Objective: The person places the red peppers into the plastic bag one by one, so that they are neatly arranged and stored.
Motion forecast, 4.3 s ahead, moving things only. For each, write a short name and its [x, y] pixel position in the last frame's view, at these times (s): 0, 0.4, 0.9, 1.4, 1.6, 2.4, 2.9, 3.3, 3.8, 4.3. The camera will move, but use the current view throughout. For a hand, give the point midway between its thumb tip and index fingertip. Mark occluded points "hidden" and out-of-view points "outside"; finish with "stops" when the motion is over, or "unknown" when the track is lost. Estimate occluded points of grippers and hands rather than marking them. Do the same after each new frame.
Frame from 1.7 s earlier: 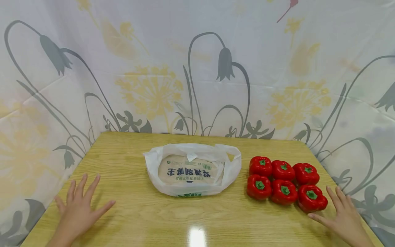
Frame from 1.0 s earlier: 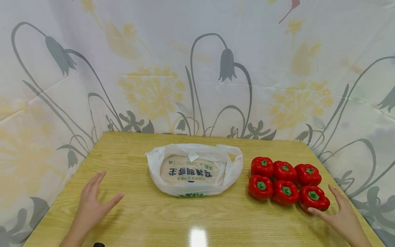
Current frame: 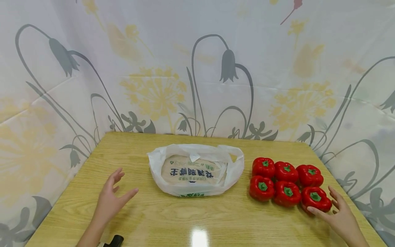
red bell pepper: [316, 200] [316, 200] [316, 200] [316, 200] [316, 200] [317, 199] [317, 198] [319, 197] [321, 195] [320, 190]
left hand: [132, 177] [138, 174] [144, 172] [151, 170] [154, 169] [158, 167] stops
right hand: [321, 193] [320, 192] [319, 193] [318, 193] [318, 193] [316, 194] [317, 194] [320, 192] [324, 188] [322, 184]

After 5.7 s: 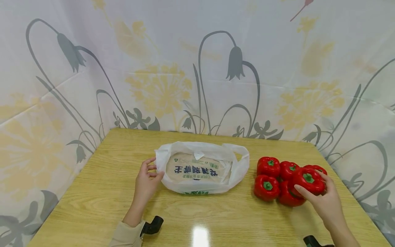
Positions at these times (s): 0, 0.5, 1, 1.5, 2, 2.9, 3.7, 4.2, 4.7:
red bell pepper: [307, 182] [297, 178] [287, 175] [279, 172] [272, 169] [260, 165] [249, 161] [240, 158] [232, 154]
right hand: [309, 177] [298, 173] [290, 169] [281, 166] [274, 164] [262, 160] [250, 156] [243, 154] [236, 152]

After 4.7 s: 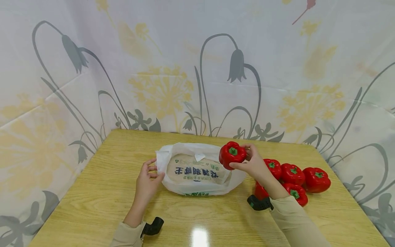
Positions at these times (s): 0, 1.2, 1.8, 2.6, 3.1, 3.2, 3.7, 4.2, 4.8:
red bell pepper: [233, 156] [211, 150] [198, 151] [186, 155] [184, 157] stops
right hand: [237, 154] [215, 149] [202, 150] [190, 154] [188, 155] [188, 155] [187, 154] [188, 152] [190, 156]

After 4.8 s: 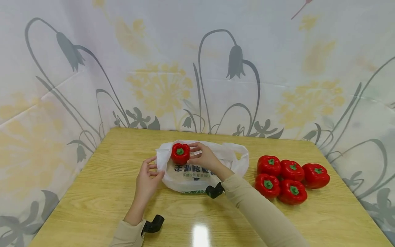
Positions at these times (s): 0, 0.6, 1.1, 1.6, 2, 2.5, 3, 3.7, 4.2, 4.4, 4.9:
right hand: [189, 154] [193, 156] [197, 162] [208, 163] [219, 164] [233, 167] [248, 170] [263, 171] [275, 173] [277, 174] [285, 178]

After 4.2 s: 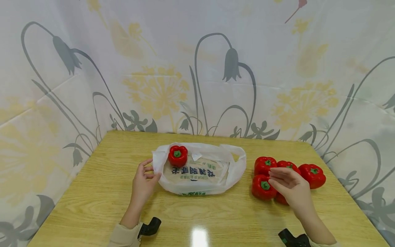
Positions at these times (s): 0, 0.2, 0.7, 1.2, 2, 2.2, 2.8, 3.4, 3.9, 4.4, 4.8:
red bell pepper: [283, 198] [283, 198] [283, 198] [283, 198] [283, 198] [283, 198] [292, 194] [292, 195] [292, 194] [295, 193] [295, 191]
right hand: [271, 174] [274, 175] [281, 178] [285, 182] [289, 186] [289, 187] [291, 189] [291, 189] [292, 188] [293, 185] [295, 183]

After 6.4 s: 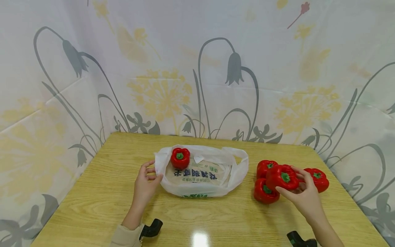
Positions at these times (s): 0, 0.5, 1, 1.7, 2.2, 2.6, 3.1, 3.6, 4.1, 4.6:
red bell pepper: [282, 179] [275, 176] [270, 173] [259, 169] [251, 168] [245, 166] [237, 164] [230, 161] [223, 159] [217, 156]
right hand: [286, 175] [278, 172] [273, 169] [262, 165] [254, 164] [248, 162] [240, 160] [233, 158] [225, 156] [219, 152]

